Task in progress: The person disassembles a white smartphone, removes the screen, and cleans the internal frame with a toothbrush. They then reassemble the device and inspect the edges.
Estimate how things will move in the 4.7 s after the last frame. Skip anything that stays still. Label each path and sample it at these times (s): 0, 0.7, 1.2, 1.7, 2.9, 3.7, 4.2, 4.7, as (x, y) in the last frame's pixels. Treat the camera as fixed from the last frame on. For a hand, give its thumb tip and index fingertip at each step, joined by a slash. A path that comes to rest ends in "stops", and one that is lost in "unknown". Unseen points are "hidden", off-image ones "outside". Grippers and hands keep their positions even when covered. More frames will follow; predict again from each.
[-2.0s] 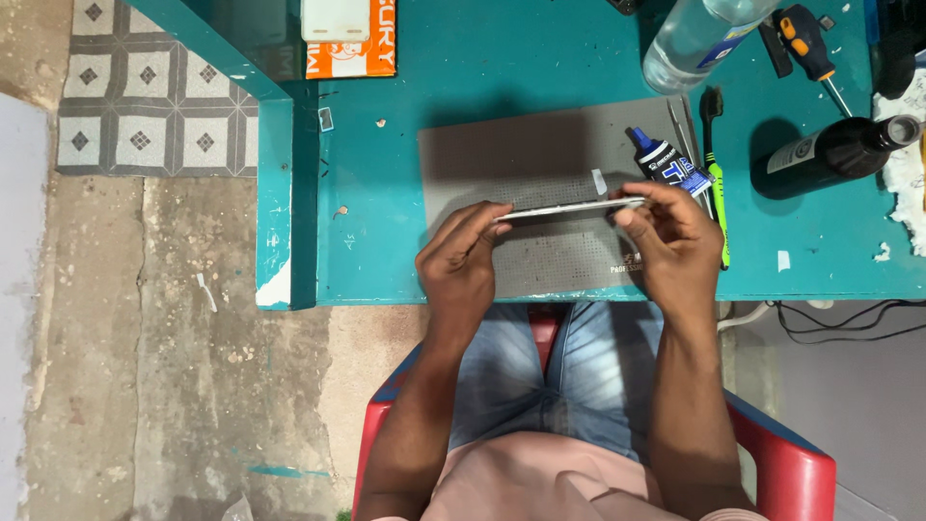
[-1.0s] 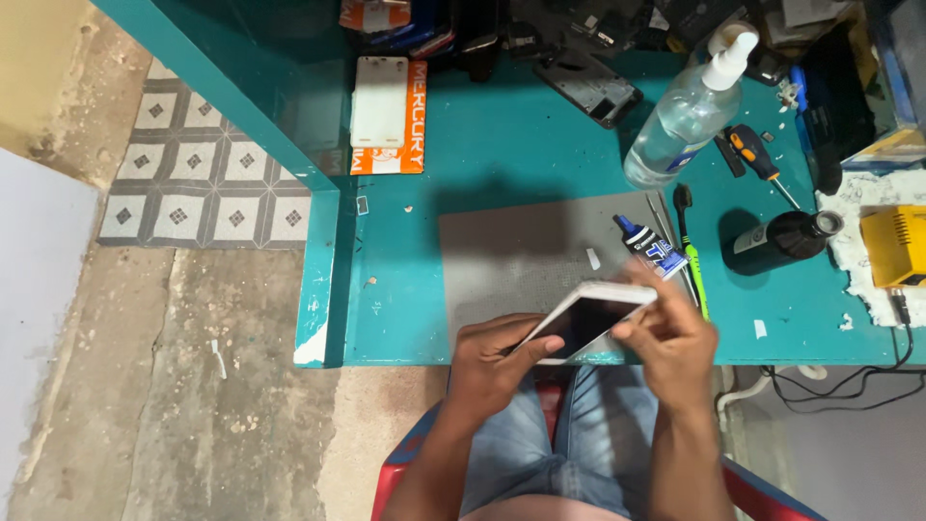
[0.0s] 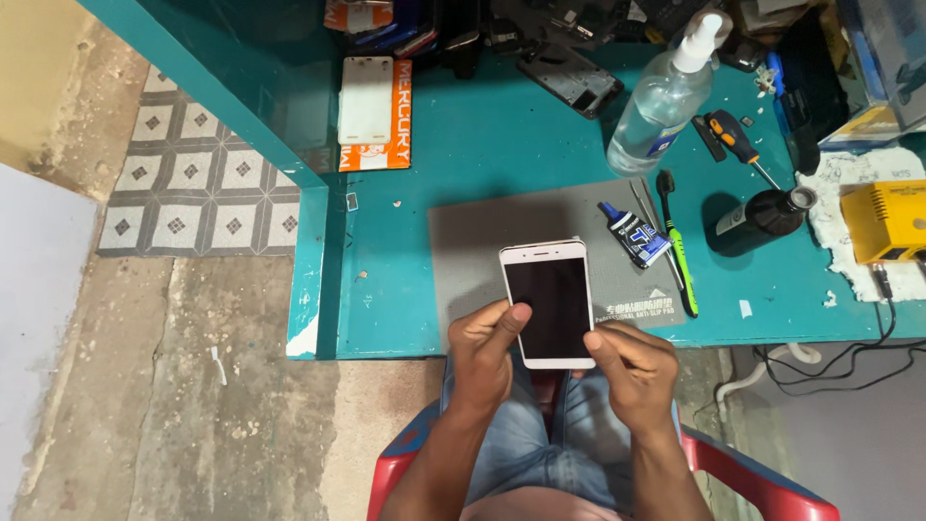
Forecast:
white smartphone screen assembly: (550, 305) (580, 332) (592, 339) (584, 336) (523, 304) (515, 304) (508, 299) (514, 303)
left hand: (521, 312)/(537, 314) (552, 327)/(562, 329) (563, 334)/(575, 340) (561, 328)/(567, 341) (499, 312)/(521, 257) (521, 334)/(522, 262) (492, 301)/(513, 267) (507, 302)/(517, 273)
right hand: (587, 335)/(582, 347) (611, 327)/(626, 360) (631, 312)/(639, 351) (622, 311)/(632, 350) (559, 372)/(566, 308) (544, 384)/(556, 318) (564, 335)/(555, 301) (562, 324)/(549, 296)

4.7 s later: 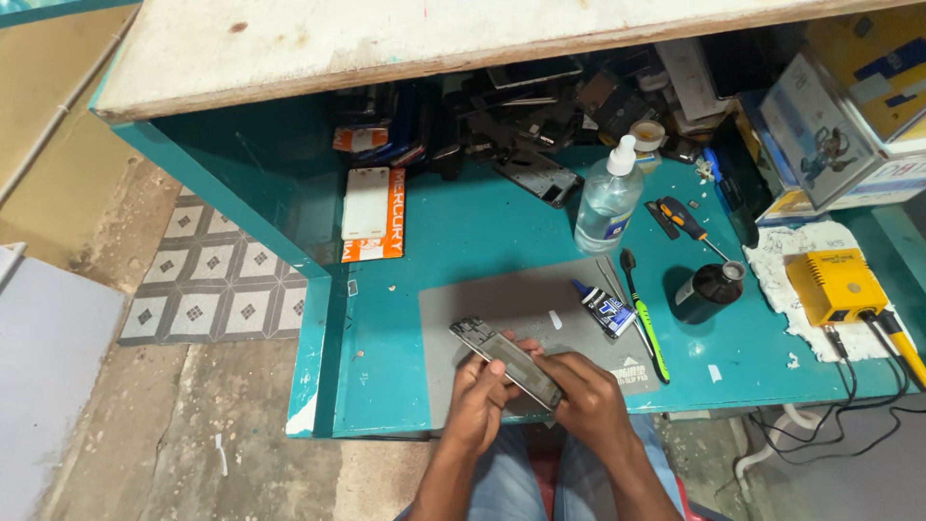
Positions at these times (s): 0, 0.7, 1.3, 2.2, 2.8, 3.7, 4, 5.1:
white smartphone screen assembly: (506, 363) (531, 365) (531, 364) (535, 379) (544, 399) (545, 411) (541, 417) (541, 394)
left hand: (499, 361)/(509, 336) (513, 363)/(521, 354) (507, 368)/(508, 345) (512, 370)/(523, 362) (519, 384)/(530, 372) (523, 390)/(532, 379) (526, 393)/(534, 385) (515, 386)/(517, 369)
right hand: (552, 381)/(537, 355) (538, 386)/(542, 375) (554, 377)/(558, 374) (551, 377)/(572, 403) (552, 376)/(568, 403) (567, 368)/(571, 399) (567, 366)/(564, 377) (575, 388)/(573, 376)

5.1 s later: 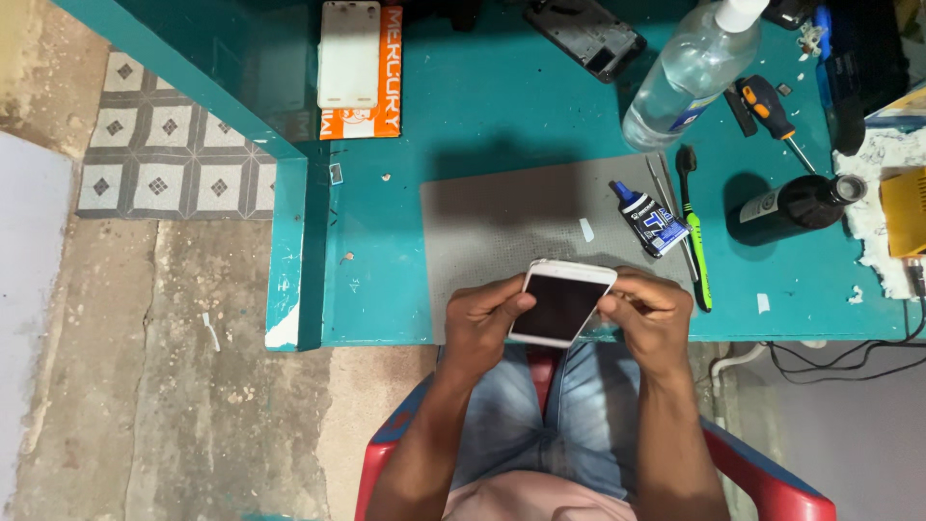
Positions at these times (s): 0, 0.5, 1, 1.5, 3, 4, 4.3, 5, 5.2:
white smartphone screen assembly: (560, 304) (565, 305) (563, 313) (564, 317) (563, 312) (563, 309) (563, 301) (526, 250) (521, 246)
left hand: (531, 295)/(535, 274) (527, 304)/(539, 294) (541, 329)/(539, 310) (542, 337)/(539, 321) (476, 304)/(472, 303) (472, 288)/(469, 298) (509, 302)/(499, 261) (510, 277)/(511, 269) (512, 276)/(515, 270)
right hand: (601, 299)/(599, 284) (585, 311)/(583, 290) (591, 314)/(585, 293) (586, 314)/(581, 296) (585, 318)/(584, 296) (584, 314)/(584, 294) (580, 304)/(583, 286) (564, 305)/(570, 288) (566, 310)/(569, 298)

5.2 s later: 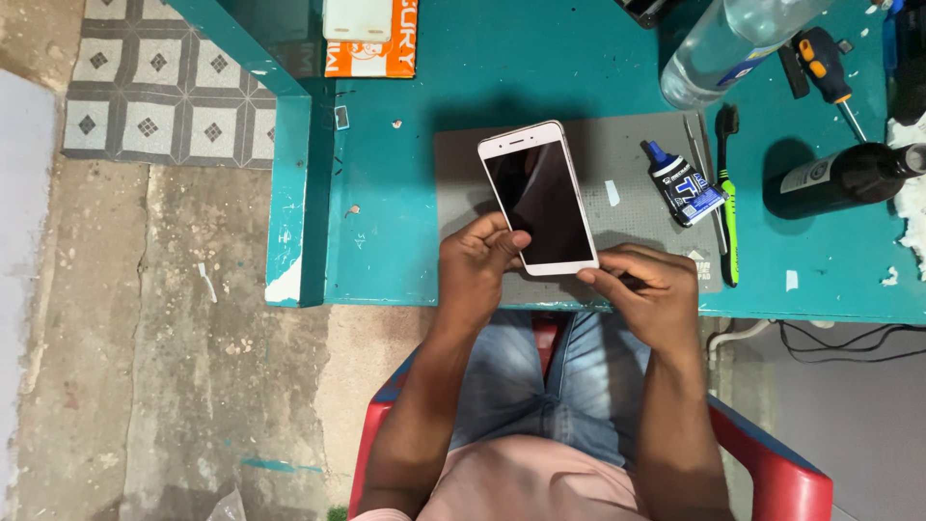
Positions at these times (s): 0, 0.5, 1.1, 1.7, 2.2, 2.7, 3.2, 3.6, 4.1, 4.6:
white smartphone screen assembly: (538, 200) (548, 202) (524, 225) (502, 222) (508, 210) (519, 213) (517, 212) (500, 203) (497, 203) (508, 204)
clear spray bottle: (735, 41) (735, 41) (735, 41) (735, 41) (735, 41) (735, 41) (735, 41) (723, 33) (817, 106) (609, 289)
left hand: (526, 232)/(529, 226) (546, 255)/(525, 189) (522, 276)/(541, 204) (470, 267)/(530, 207) (462, 240)/(541, 206) (468, 238)/(546, 210) (466, 227)/(542, 199) (449, 217)/(519, 189) (448, 216)/(516, 189) (460, 215)/(528, 191)
right hand: (582, 271)/(587, 259) (583, 258)/(595, 254) (562, 315)/(592, 250) (552, 324)/(576, 255) (551, 333)/(572, 263) (554, 332)/(573, 266) (698, 210)/(716, 230) (716, 1)/outside (860, 80)/outside (569, 289)/(568, 179)

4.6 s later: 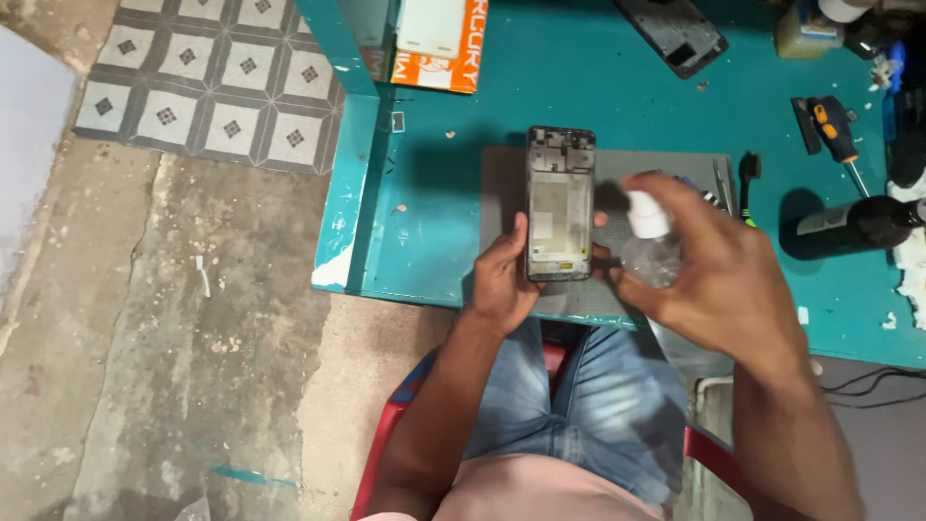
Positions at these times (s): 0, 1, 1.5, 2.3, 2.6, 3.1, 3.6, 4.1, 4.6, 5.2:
white smartphone screen assembly: (560, 204) (561, 204) (558, 202) (557, 211) (562, 217) (564, 222) (569, 228) stops
clear spray bottle: (670, 275) (795, 66) stops
green and black toothbrush: (748, 214) (748, 214) (748, 214) (783, 265) (671, 271) (625, 254) (619, 247) (628, 242) (634, 235) (638, 285)
left hand: (516, 209)/(578, 195) (515, 206)/(579, 191) (514, 207)/(577, 192) (513, 207)/(579, 199) (514, 206)/(581, 206) (518, 207)/(581, 208) (523, 213)/(590, 219) (518, 208)/(592, 220) (515, 213)/(588, 227) (520, 211)/(586, 218)
right hand: (623, 278)/(642, 178) (813, 19)/outside unknown

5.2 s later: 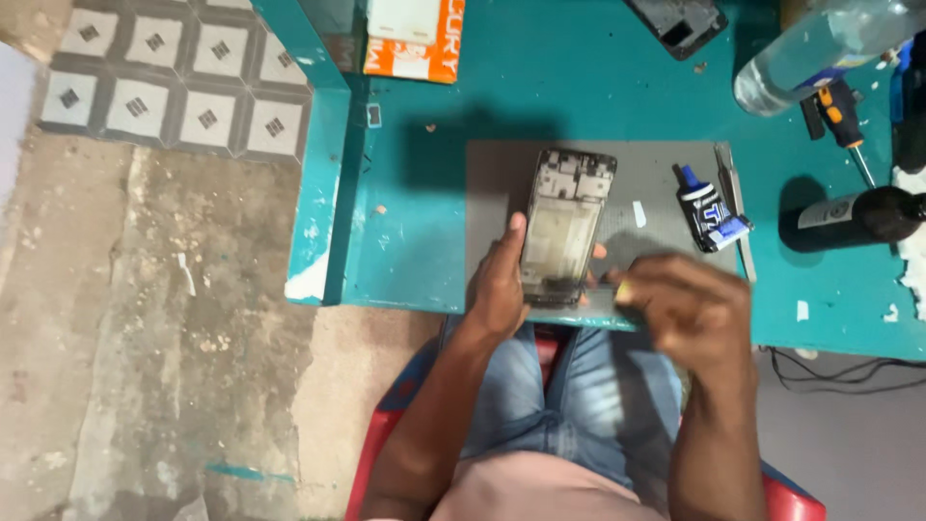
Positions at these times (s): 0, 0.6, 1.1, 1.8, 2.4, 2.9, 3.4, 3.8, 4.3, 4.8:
white smartphone screen assembly: (566, 227) (570, 223) (564, 222) (557, 221) (561, 223) (559, 224) (553, 213) (572, 220) stops
green and black toothbrush: (637, 292) (677, 232) (642, 271) (649, 270) (644, 270) (627, 278) (689, 278) (662, 276) (619, 267) (621, 266)
left hand: (511, 213)/(581, 217) (525, 217)/(583, 217) (519, 217)/(583, 214) (512, 227)/(572, 219) (513, 225)/(574, 215) (513, 228)/(576, 220) (511, 225)/(573, 217) (529, 240)/(579, 212) stops
right hand: (647, 284)/(632, 265) (672, 262)/(646, 241) (656, 284)/(628, 259) (641, 273)/(616, 258) (635, 269)/(615, 252) (624, 281)/(604, 261) (704, 305)/(668, 263) (596, 292)/(600, 259) (570, 282)/(566, 264) (570, 285)/(567, 268)

